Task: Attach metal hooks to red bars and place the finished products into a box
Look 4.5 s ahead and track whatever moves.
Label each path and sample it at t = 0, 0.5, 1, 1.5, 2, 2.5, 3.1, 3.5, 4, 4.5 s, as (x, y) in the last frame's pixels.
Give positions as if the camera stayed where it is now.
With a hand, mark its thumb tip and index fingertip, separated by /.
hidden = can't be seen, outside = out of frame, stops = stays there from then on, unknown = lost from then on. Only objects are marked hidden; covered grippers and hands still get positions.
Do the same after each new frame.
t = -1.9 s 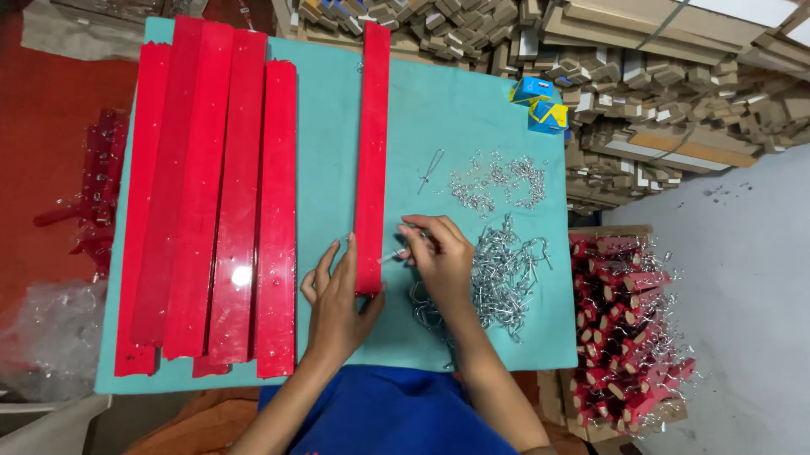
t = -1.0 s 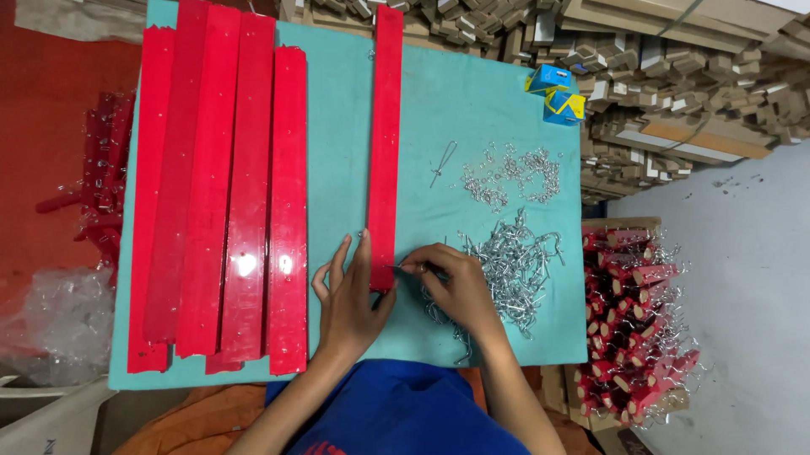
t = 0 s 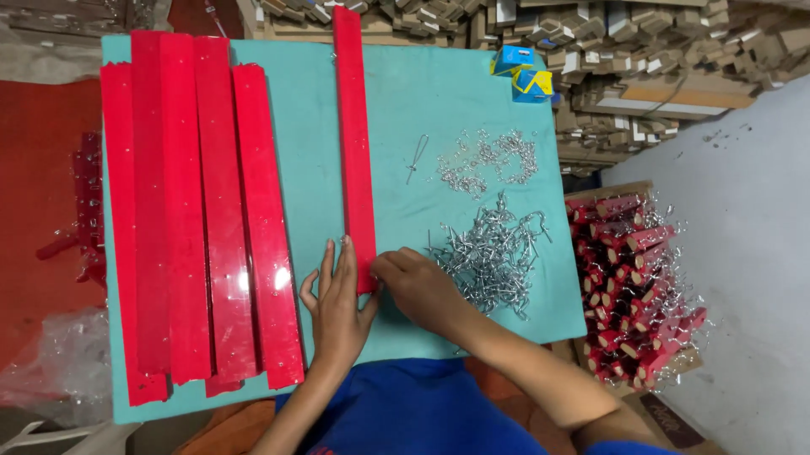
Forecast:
red bar: (354, 149) (356, 150) (357, 151) (351, 157) (352, 162) (352, 160) (353, 162) (351, 166) (353, 172) (354, 174)
metal hook: (374, 269) (373, 268) (370, 288) stops
metal hook: hidden hidden hidden (459, 224) (375, 216) (376, 217) (370, 220) (363, 227) stops
right hand: (384, 274)/(375, 273) (371, 269)/(377, 275) (462, 242)/(487, 228) (458, 224)/(465, 230) (376, 219)/(375, 206) (381, 219)/(376, 213) (375, 221)/(369, 224) (385, 223)/(374, 185) (390, 200)/(398, 189) (396, 193)/(401, 178)

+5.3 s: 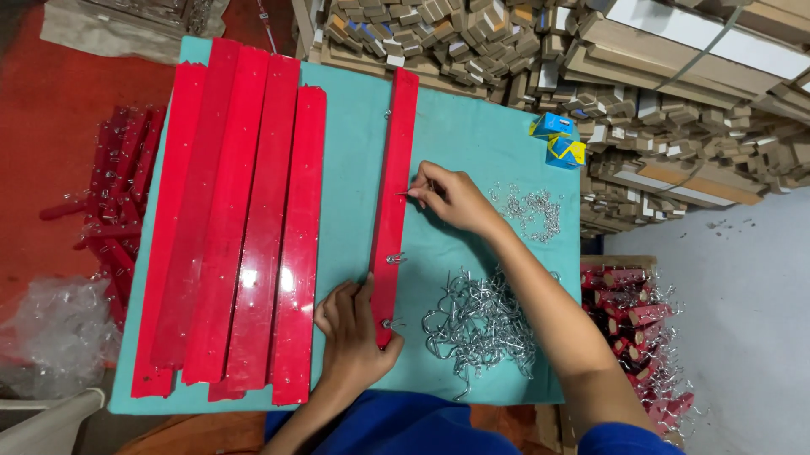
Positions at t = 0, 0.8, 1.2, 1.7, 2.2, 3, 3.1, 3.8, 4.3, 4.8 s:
metal hook: (413, 192) (393, 194) (398, 192) (405, 191) stops
metal hook: hidden hidden hidden hidden (435, 156) (424, 130) (423, 130) (408, 128) (416, 134) (416, 134)
right hand: (413, 191)/(426, 195) (404, 192)/(394, 194) (391, 196)/(371, 181) (459, 293)/(458, 286) (438, 155)/(439, 146) (424, 129)/(424, 134) (424, 129)/(424, 134) (413, 134)/(413, 138) (445, 252)/(436, 238) (448, 311)/(454, 301)

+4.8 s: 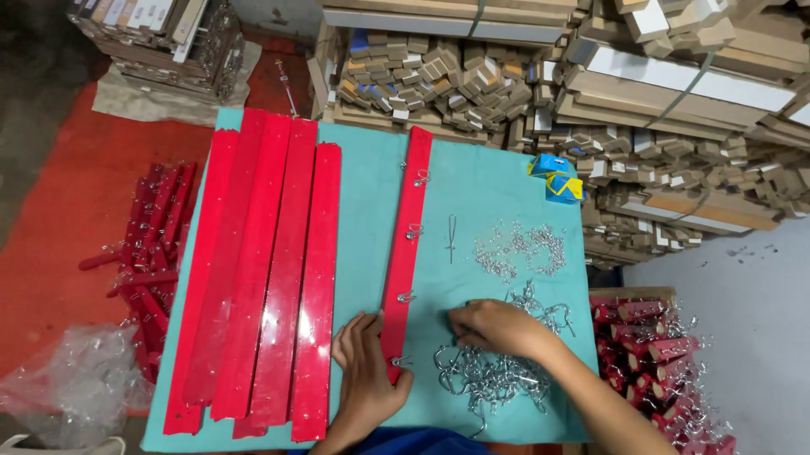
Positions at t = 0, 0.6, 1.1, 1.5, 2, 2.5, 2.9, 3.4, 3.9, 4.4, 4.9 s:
red bar: (405, 253) (404, 253) (402, 252) (404, 252) (403, 252) (402, 253) (403, 254) (396, 300) (392, 316) (394, 315) (387, 312)
metal hook: (400, 363) (400, 363) (400, 363) (400, 363) (400, 363) (400, 363) (400, 363) (378, 419) (371, 448) (384, 452) (364, 434)
metal hook: (405, 297) (405, 297) (405, 297) (405, 297) (405, 297) (405, 297) (405, 297) (389, 339) (386, 365) hidden hidden
metal hook: (414, 231) (414, 231) (414, 231) (414, 231) (414, 231) (414, 231) (414, 231) (402, 265) (404, 289) (410, 299) (394, 289)
metal hook: (421, 178) (421, 178) (421, 178) (421, 178) (421, 178) (421, 178) (421, 178) (417, 211) (418, 228) (424, 235) (414, 226)
metal hook: hidden (444, 166) (442, 131) (440, 135) (444, 135) (442, 134) (440, 130) (433, 171) hidden hidden hidden
left hand: (402, 369)/(383, 321) (401, 369)/(383, 322) (400, 369)/(382, 321) (402, 368)/(383, 320) (400, 369)/(383, 321) (400, 368)/(383, 321) (400, 368)/(382, 321) (382, 427)/(366, 357) (388, 446)/(362, 385) (370, 425)/(400, 330) (422, 361)/(398, 298)
right hand: (458, 346)/(463, 336) (439, 171)/(443, 167) (438, 132)/(445, 133) (440, 130)/(441, 133) (445, 132)/(447, 133) (441, 130)/(443, 134) (434, 131)/(436, 132) (439, 168)/(440, 168) (434, 186)/(429, 191) (434, 191)/(430, 191) (428, 187)/(427, 188)

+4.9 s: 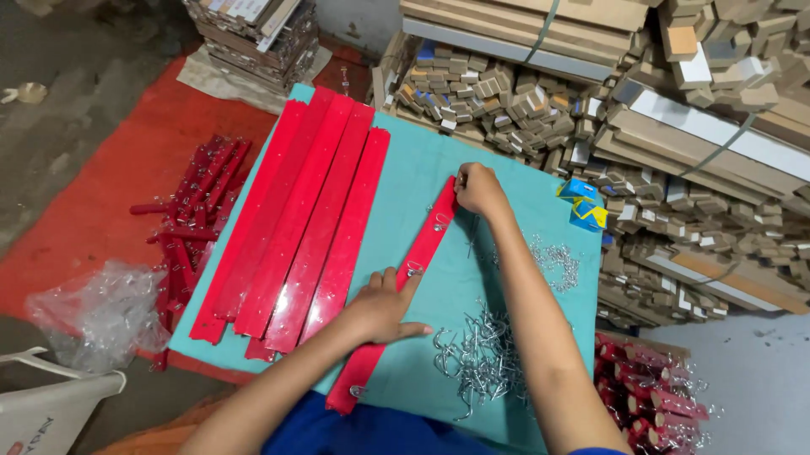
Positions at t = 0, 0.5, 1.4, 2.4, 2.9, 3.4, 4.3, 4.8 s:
red bar: (401, 288) (402, 291) outside outside outside outside outside outside
metal hook: (358, 392) (357, 380) outside hidden hidden hidden hidden hidden
metal hook: (413, 269) (413, 259) outside outside hidden hidden hidden hidden
metal hook: (440, 222) (442, 216) outside outside hidden hidden hidden hidden
metal hook: hidden (458, 190) hidden outside hidden hidden hidden hidden
left hand: (427, 331)/(415, 273) (413, 323)/(421, 279) outside outside outside outside (527, 402)/(538, 387) (332, 291)/(337, 256)
right hand: (461, 188)/(459, 188) (467, 173)/(471, 177) outside outside outside outside (607, 420)/(597, 395) (386, 317)/(386, 287)

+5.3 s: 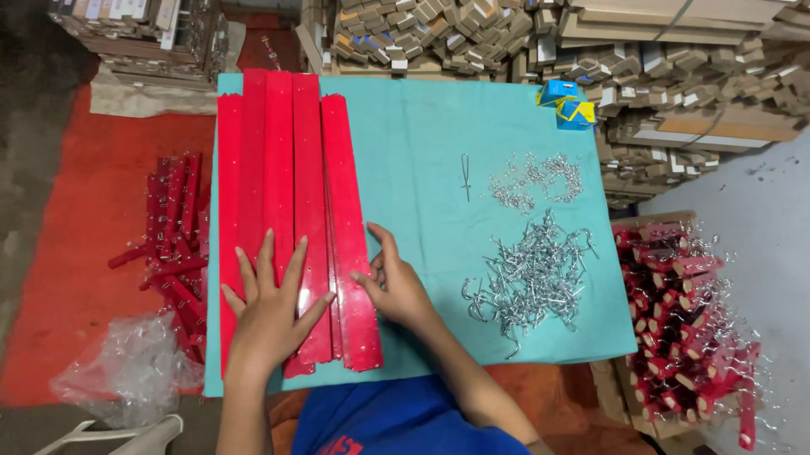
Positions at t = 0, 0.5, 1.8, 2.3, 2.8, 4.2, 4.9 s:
red bar: (349, 231) (372, 225) (399, 217) (439, 202) (449, 200) (411, 100) (414, 218)
left hand: (330, 294)/(303, 237) (329, 293)/(302, 238) (330, 280)/(307, 214) (366, 189)/(370, 143) (385, 146)/(398, 115) (321, 83)/(355, 78) (399, 132)/(389, 87)
right hand: (353, 275)/(368, 225) (372, 280)/(384, 231) (411, 227)/(409, 216) (465, 227)/(448, 220) (478, 217)/(458, 219) (498, 168)/(497, 138) (411, 170)/(404, 173)

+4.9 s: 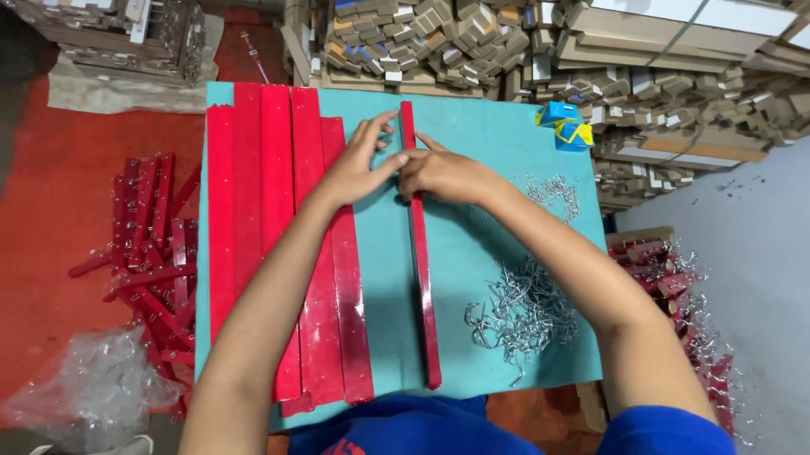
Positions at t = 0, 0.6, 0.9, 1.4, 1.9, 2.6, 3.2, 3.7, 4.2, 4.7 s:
small metal screw eye: hidden hidden hidden (520, 191) (437, 146) (423, 144) stops
left hand: (407, 157)/(398, 110) (421, 200)/(407, 131) (422, 206)/(410, 134) (426, 201)/(411, 120) stops
right hand: (416, 195)/(409, 198) (518, 207)/(521, 190) (512, 207)/(515, 202) (520, 190)/(522, 188) (445, 146)/(439, 133) (423, 147)/(424, 140) (425, 146)/(430, 143) (422, 150)/(426, 150) (417, 150)/(428, 148) (426, 149)/(432, 143)

